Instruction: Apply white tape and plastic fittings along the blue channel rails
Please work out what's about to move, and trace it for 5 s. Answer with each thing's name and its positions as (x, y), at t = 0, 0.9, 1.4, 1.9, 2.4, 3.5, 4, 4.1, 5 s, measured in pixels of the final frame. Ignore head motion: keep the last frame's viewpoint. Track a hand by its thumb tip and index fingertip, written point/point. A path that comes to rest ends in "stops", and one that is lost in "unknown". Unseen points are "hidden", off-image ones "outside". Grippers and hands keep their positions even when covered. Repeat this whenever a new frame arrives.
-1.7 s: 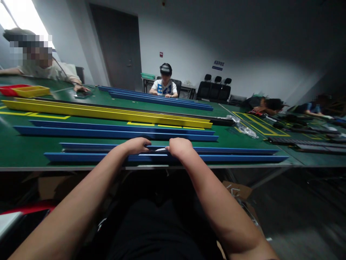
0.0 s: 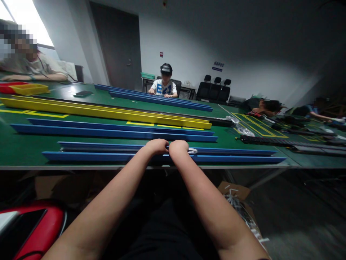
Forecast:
long blue channel rail: (159, 156) (150, 157) (149, 157) (150, 158) (148, 158) (138, 157) (134, 157) stops
white tape backing strip: (192, 151) (160, 152) (171, 151) (200, 151) (199, 153) (199, 153) (188, 151) (189, 151) hidden
left hand: (169, 152)/(168, 150) (151, 152)/(147, 152) (148, 152)/(148, 150) (148, 152)/(148, 150) (154, 152)/(151, 151) (164, 153)/(161, 151) (153, 150)/(148, 150) (154, 149)/(148, 150) (150, 151)/(149, 149)
right hand: (171, 149)/(174, 148) (160, 151)/(165, 150) (177, 149)/(183, 143) (181, 152)/(181, 150) (179, 152)/(181, 150) (178, 152)/(179, 151) (161, 151)/(166, 150) (161, 151)/(166, 150) unknown

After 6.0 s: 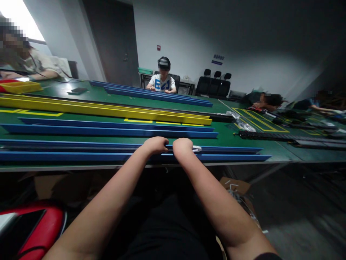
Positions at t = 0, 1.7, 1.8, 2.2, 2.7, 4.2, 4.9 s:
long blue channel rail: (130, 155) (114, 157) (114, 157) (114, 156) (115, 155) (100, 156) (99, 156)
white tape backing strip: (197, 149) (199, 148) (198, 149) (197, 150) (197, 151) (164, 150) (195, 149)
left hand: (168, 150)/(166, 149) (148, 150)/(147, 148) (149, 151)/(147, 148) (150, 151)/(148, 148) (166, 152)/(164, 150) (143, 151)/(141, 150) (143, 151)/(142, 149)

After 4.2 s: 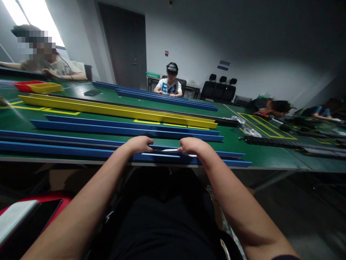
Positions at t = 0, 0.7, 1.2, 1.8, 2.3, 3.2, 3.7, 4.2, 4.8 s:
white tape backing strip: (172, 150) (201, 151) (200, 152) (200, 152) (202, 151) (207, 151) stops
left hand: (152, 150)/(150, 149) (152, 150)/(150, 149) (172, 153)/(170, 151) (174, 152)/(172, 151) (161, 150)/(158, 149) (161, 150)/(159, 147) (172, 151)/(170, 149) (177, 151)/(176, 149) (177, 151)/(175, 149)
right hand: (177, 151)/(182, 149) (181, 153)/(181, 150) (180, 151)/(180, 149) (178, 151)/(179, 149) (165, 148)/(168, 147) (186, 150)/(187, 149) stops

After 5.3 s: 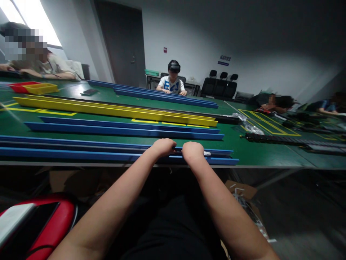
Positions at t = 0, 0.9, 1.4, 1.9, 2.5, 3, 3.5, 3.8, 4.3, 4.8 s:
long blue channel rail: (108, 154) (100, 154) (100, 154) (100, 154) (100, 154) (102, 154) (106, 154) (107, 154) (106, 154) (104, 155)
white tape backing strip: (207, 154) (174, 150) (184, 153) (208, 150) stops
left hand: (174, 152)/(173, 150) (165, 152)/(162, 151) (165, 152)/(162, 150) (165, 152)/(163, 150) (165, 152)/(162, 150) (165, 152)/(163, 150) (183, 154)/(181, 152) (184, 154)/(182, 153) (174, 153)/(174, 151) (166, 152)/(165, 151)
right hand: (183, 150)/(186, 150) (175, 150)/(179, 150) (186, 154)/(189, 151) (190, 151)/(188, 150) (189, 151)/(188, 151) (187, 153)/(188, 150) unknown

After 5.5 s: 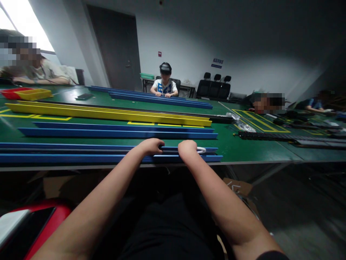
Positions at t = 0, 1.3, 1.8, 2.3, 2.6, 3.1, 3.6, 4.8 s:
white tape backing strip: (201, 150) (198, 148) (174, 148) (180, 150) (206, 148) stops
left hand: (161, 152)/(162, 149) (159, 151)/(154, 150) (155, 151)/(151, 149) (155, 150)/(151, 149) (155, 150)/(152, 149) (154, 150)/(151, 149) (155, 151)/(153, 149) (174, 151)/(173, 150)
right hand: (180, 152)/(183, 150) (179, 150)/(179, 148) (173, 148)/(178, 147) (182, 150)/(186, 148) (183, 151)/(187, 149) (186, 149)/(186, 149) stops

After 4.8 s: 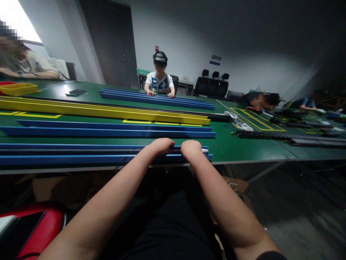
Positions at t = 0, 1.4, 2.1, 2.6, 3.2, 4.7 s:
long blue channel rail: (94, 157) (95, 157) (92, 157) (82, 158) stops
white tape backing strip: (205, 151) (189, 149) (214, 151) (214, 151) (214, 151) (205, 151)
left hand: (172, 151)/(171, 150) (172, 151)/(171, 150) (176, 152)/(173, 149) (170, 153)/(167, 148) (157, 152)/(151, 150) (163, 151)/(163, 150)
right hand: (183, 149)/(185, 149) (193, 149)/(198, 148) (193, 149)/(195, 148) (194, 151)/(195, 149) (196, 148)/(195, 149) (183, 150)/(186, 148)

